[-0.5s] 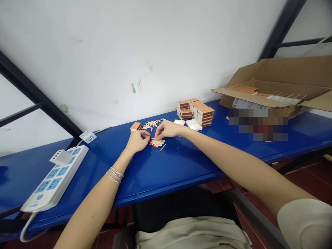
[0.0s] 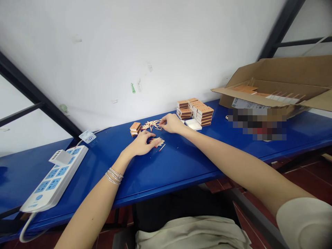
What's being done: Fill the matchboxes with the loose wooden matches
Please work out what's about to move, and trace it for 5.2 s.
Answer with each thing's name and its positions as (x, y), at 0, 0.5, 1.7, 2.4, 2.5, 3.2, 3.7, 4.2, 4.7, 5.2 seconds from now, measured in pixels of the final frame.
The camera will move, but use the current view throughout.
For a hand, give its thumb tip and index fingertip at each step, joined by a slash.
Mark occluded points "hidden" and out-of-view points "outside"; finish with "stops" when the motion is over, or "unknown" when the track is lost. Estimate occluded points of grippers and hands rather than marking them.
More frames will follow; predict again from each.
white matchbox tray: (179, 123) (178, 123) (163, 149) (163, 149) (163, 149) (163, 149) (163, 149) (164, 149) (162, 150) (159, 149)
left hand: (160, 141)/(157, 138) (161, 147)/(159, 146) (156, 144)/(157, 144) (157, 143)/(157, 144) (157, 142)/(158, 144) (155, 140)/(155, 143) (160, 148)/(158, 155) (160, 148)/(164, 149) (158, 148)/(161, 144) (158, 157)/(157, 148)
right hand: (159, 127)/(159, 127) (176, 124)/(175, 117) (156, 141)/(156, 139) (157, 144)/(155, 139) (157, 144)/(156, 139) (156, 141)/(157, 137) (166, 152)/(164, 145) (170, 157)/(164, 146) (168, 155)/(162, 143) (167, 159)/(162, 151)

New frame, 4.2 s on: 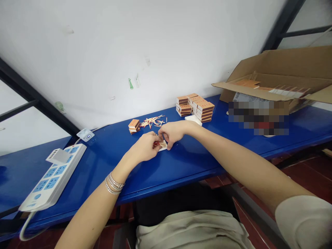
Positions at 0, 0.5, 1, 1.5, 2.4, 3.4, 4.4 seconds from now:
white matchbox tray: (163, 146) (161, 147) (158, 146) (159, 146) (162, 146) (162, 129) (165, 150)
bunch of red-tipped wooden matches: (161, 144) (160, 145) (157, 144) (156, 143) (156, 140) stops
left hand: (159, 145)/(163, 146) (157, 145)/(160, 140) (158, 155)/(156, 145) (158, 153)/(158, 146) (159, 148)/(158, 136) (148, 136)/(150, 130) (156, 143)/(152, 134)
right hand: (170, 154)/(163, 143) (167, 152)/(161, 140) (166, 156)/(161, 148) (168, 154)/(164, 153) (161, 143)/(160, 143) (161, 137)/(159, 130) (159, 143)/(157, 136)

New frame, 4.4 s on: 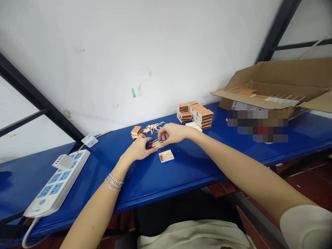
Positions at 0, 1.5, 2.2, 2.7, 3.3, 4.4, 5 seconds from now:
bunch of red-tipped wooden matches: (156, 145) (165, 154) stops
left hand: (158, 150)/(154, 140) (165, 156)/(163, 156) (161, 164)/(156, 161) (157, 148)/(151, 146) (154, 147)/(152, 147) (161, 152)/(159, 157) (168, 151)/(167, 154)
right hand: (161, 150)/(159, 142) (168, 162)/(166, 154) (172, 167)/(165, 154) (158, 148)/(155, 141) (156, 148)/(155, 147) (166, 155)/(169, 156) (175, 147)/(168, 147)

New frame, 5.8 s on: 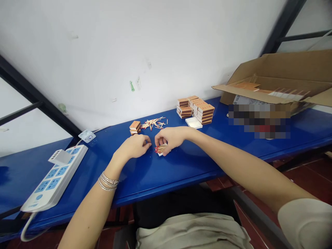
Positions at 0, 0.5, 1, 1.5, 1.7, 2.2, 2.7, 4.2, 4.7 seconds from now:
white matchbox tray: (162, 150) (165, 143) (162, 136) stops
bunch of red-tipped wooden matches: (161, 149) (163, 141) (161, 135) stops
left hand: (149, 144)/(150, 146) (151, 146)/(153, 145) (168, 147)/(155, 132) (168, 144)/(155, 131) (168, 143)/(155, 132) (164, 143)/(154, 131) (158, 139)/(155, 136) (156, 140)/(155, 142) (149, 137)/(148, 140)
right hand: (165, 159)/(158, 148) (165, 147)/(163, 138) (162, 141)/(161, 134) (165, 143)/(167, 138) (165, 142)/(167, 138) (164, 142)/(162, 135) (166, 142)/(162, 131) (163, 143)/(160, 135) (162, 143)/(161, 136)

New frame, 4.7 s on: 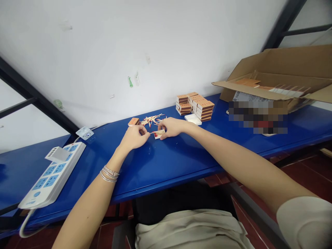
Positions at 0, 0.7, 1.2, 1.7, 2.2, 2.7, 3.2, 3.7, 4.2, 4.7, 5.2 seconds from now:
left hand: (148, 134)/(147, 137) (149, 135)/(149, 134) (150, 136)/(151, 136) (151, 134)/(153, 133) (142, 137)/(146, 136) (148, 139)/(147, 139) (148, 140)/(149, 137) (148, 136)/(152, 127) (154, 138)/(153, 134) stops
right hand: (161, 140)/(160, 133) (161, 140)/(158, 132) (160, 141)/(158, 133) (159, 142)/(157, 134) (157, 141)/(156, 134) (157, 141)/(156, 133) (158, 141)/(156, 133) (158, 141)/(156, 132) (154, 128)/(155, 131) (160, 132)/(159, 131) (160, 140)/(154, 128)

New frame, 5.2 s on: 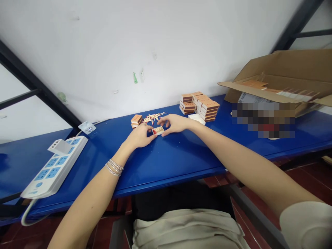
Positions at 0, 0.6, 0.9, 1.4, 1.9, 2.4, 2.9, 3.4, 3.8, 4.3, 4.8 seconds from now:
white matchbox tray: (158, 131) (156, 130) (156, 130) (156, 130) (156, 130) (157, 129) (156, 129) (156, 129) (157, 129) (162, 133) (165, 134)
bunch of red-tipped wooden matches: (158, 130) (155, 129) (155, 129) (155, 130) (155, 129) (156, 129) (155, 129) (156, 128) (156, 129) (162, 133) (165, 133)
orange matchbox sleeve: (136, 119) (136, 119) (136, 119) (136, 119) (136, 119) (136, 119) (136, 119) (136, 119) (135, 117) (148, 131) (151, 139)
left hand: (157, 135)/(155, 132) (157, 133)/(153, 134) (157, 133)/(154, 133) (156, 133)/(154, 132) (156, 133)/(153, 133) (156, 133)/(154, 132) (155, 133)/(153, 133) (139, 121)/(133, 116) (139, 119)/(133, 114) (153, 132)/(148, 127) (155, 132)/(145, 135)
right hand: (162, 138)/(157, 125) (157, 145)/(152, 128) (156, 145)/(152, 127) (154, 143)/(153, 127) (155, 142)/(153, 127) (156, 142)/(153, 128) (156, 141)/(152, 126) (159, 135)/(152, 123) (160, 133)/(154, 125) (167, 139)/(159, 128) (171, 137)/(163, 127)

